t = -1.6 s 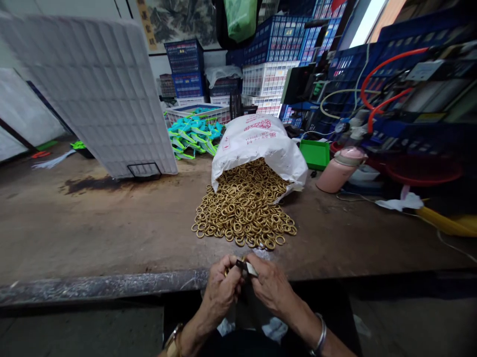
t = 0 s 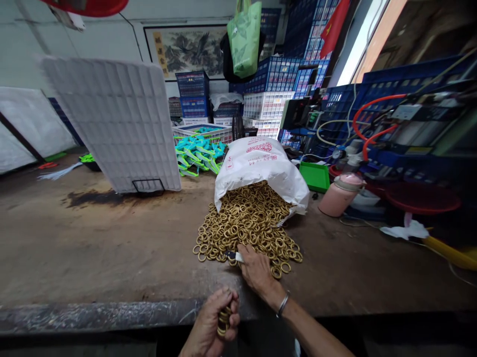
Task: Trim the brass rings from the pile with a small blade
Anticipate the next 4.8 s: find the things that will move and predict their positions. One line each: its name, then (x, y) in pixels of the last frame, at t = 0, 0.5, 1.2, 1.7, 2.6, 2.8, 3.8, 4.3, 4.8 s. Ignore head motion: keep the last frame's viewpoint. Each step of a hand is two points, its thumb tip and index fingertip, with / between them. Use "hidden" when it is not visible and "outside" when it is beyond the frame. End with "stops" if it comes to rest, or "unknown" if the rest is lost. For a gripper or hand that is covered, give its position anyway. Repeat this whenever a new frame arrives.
small blade with white handle: (236, 256) (246, 253) (253, 282) (254, 274) (252, 298) (249, 301) (291, 266) (294, 269) (266, 290)
bunch of brass rings: (224, 319) (226, 318) hidden hidden hidden hidden (235, 326) (239, 327) hidden
brass ring: hidden hidden (240, 281) (241, 285) (245, 294) (242, 299) hidden hidden hidden
left hand: (233, 290)/(234, 296) (232, 282)/(235, 290) (242, 282)/(243, 285) (244, 286)/(246, 296) (245, 292)/(247, 307) (243, 297)/(244, 313) (241, 296)/(245, 306) (246, 297)/(246, 305) (250, 287)/(251, 303)
right hand: (245, 258)/(239, 253) (251, 256)/(244, 255) (244, 279)/(249, 292) (243, 276)/(246, 287) (260, 306)/(250, 307) (260, 310)/(246, 306) (292, 267)/(289, 262) (293, 268)/(292, 269) (255, 290)/(256, 294)

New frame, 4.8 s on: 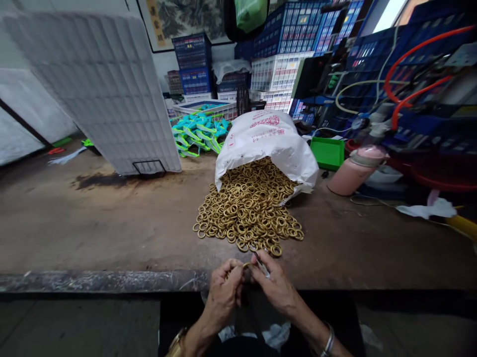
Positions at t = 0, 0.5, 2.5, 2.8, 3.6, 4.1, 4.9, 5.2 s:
small blade with white handle: (262, 265) (258, 262) (277, 254) (281, 253) (262, 258) (254, 257) (245, 262) (244, 264)
brass ring: hidden hidden hidden hidden (243, 260) (238, 258) (234, 258) (229, 261)
right hand: (250, 264)/(252, 268) (249, 263)/(251, 268) (279, 256)/(276, 251) (283, 256)/(275, 249) (249, 253)/(249, 261) (242, 256)/(244, 262) (253, 270)/(243, 268) (253, 270)/(243, 266)

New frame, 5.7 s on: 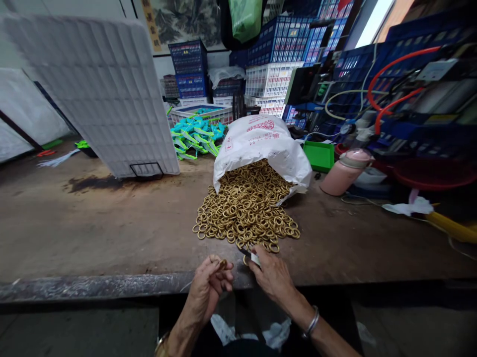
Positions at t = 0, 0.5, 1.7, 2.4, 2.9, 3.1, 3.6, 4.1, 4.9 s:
small blade with white handle: (252, 257) (254, 255) (249, 268) (250, 249) (246, 239) (249, 238) (253, 255) (252, 249) (251, 258)
bunch of brass rings: hidden (229, 285) hidden (221, 298) (219, 288) (223, 285) hidden hidden hidden
brass ring: (247, 261) (249, 262) (237, 264) (231, 268) hidden hidden hidden hidden hidden
left hand: (221, 260)/(222, 262) (233, 264)/(236, 268) (238, 263)/(237, 273) (229, 270)/(232, 279) (221, 262)/(225, 275) (227, 262)/(228, 270) (240, 261)/(244, 264) (238, 264)/(242, 267) (233, 262)/(236, 274)
right hand: (252, 260)/(250, 256) (252, 258)/(251, 259) (247, 270)/(244, 275) (258, 253)/(250, 248) (254, 241)/(249, 239) (257, 241)/(251, 240) (241, 254)/(244, 262) (240, 253)/(243, 261) (240, 257)/(240, 263)

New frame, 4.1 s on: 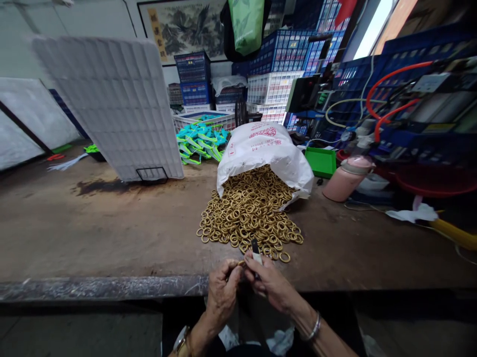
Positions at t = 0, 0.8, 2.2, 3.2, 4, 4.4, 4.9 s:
small blade with white handle: (256, 253) (255, 262) (294, 254) (255, 262) (254, 267) (251, 277) (247, 280)
brass ring: (241, 263) (240, 267) (236, 274) hidden hidden hidden hidden
left hand: (242, 267)/(246, 271) (238, 265)/(240, 277) (234, 265)/(239, 273) (241, 282)/(245, 272) (241, 276)/(244, 292) (239, 272)/(240, 283) (238, 270)/(236, 283)
right hand: (244, 256)/(247, 265) (244, 261)/(244, 267) (291, 255)/(290, 250) (243, 275)/(245, 270) (243, 265)/(245, 275) (250, 281)/(246, 285) (255, 285)/(244, 280)

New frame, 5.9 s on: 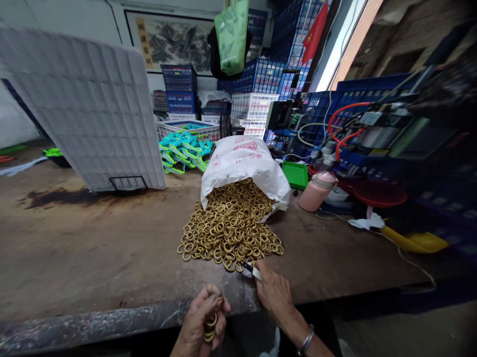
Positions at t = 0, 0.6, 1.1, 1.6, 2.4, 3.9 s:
small blade with white handle: (253, 271) (241, 279) (235, 274) (235, 278) (227, 290) (253, 258)
bunch of brass rings: (210, 325) hidden hidden hidden hidden (213, 314)
brass ring: hidden (228, 282) (222, 284) (221, 286) (216, 285) hidden
left hand: (219, 291)/(223, 296) (222, 279)/(222, 275) (224, 284)/(226, 293) (222, 286)/(222, 299) (219, 283)/(217, 293) (218, 278)/(220, 277)
right hand: (260, 274)/(255, 269) (230, 278)/(232, 290) (224, 276)/(230, 288) (225, 278)/(226, 286) (234, 298)/(225, 298) (242, 253)/(242, 259)

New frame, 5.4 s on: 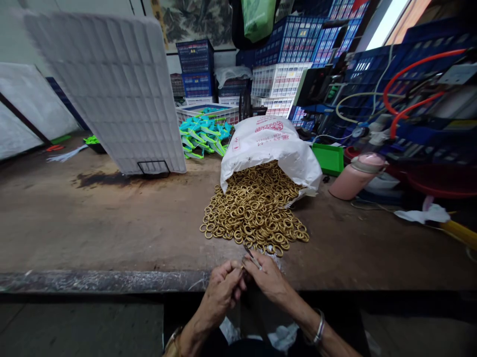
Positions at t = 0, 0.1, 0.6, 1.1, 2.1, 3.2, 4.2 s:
small blade with white handle: (253, 260) (254, 260) (247, 267) (262, 244) (260, 246) (253, 256) (265, 231)
left hand: (242, 266)/(244, 281) (240, 264)/(243, 282) (242, 261)/(241, 273) (235, 263)/(241, 277) (238, 255)/(241, 257) (240, 258)/(238, 267) (235, 261)/(238, 266)
right hand: (244, 259)/(247, 270) (244, 258)/(247, 269) (254, 278)/(245, 275) (266, 248)/(261, 247) (244, 247)/(244, 256) (248, 257)/(246, 263) (270, 235)/(267, 236)

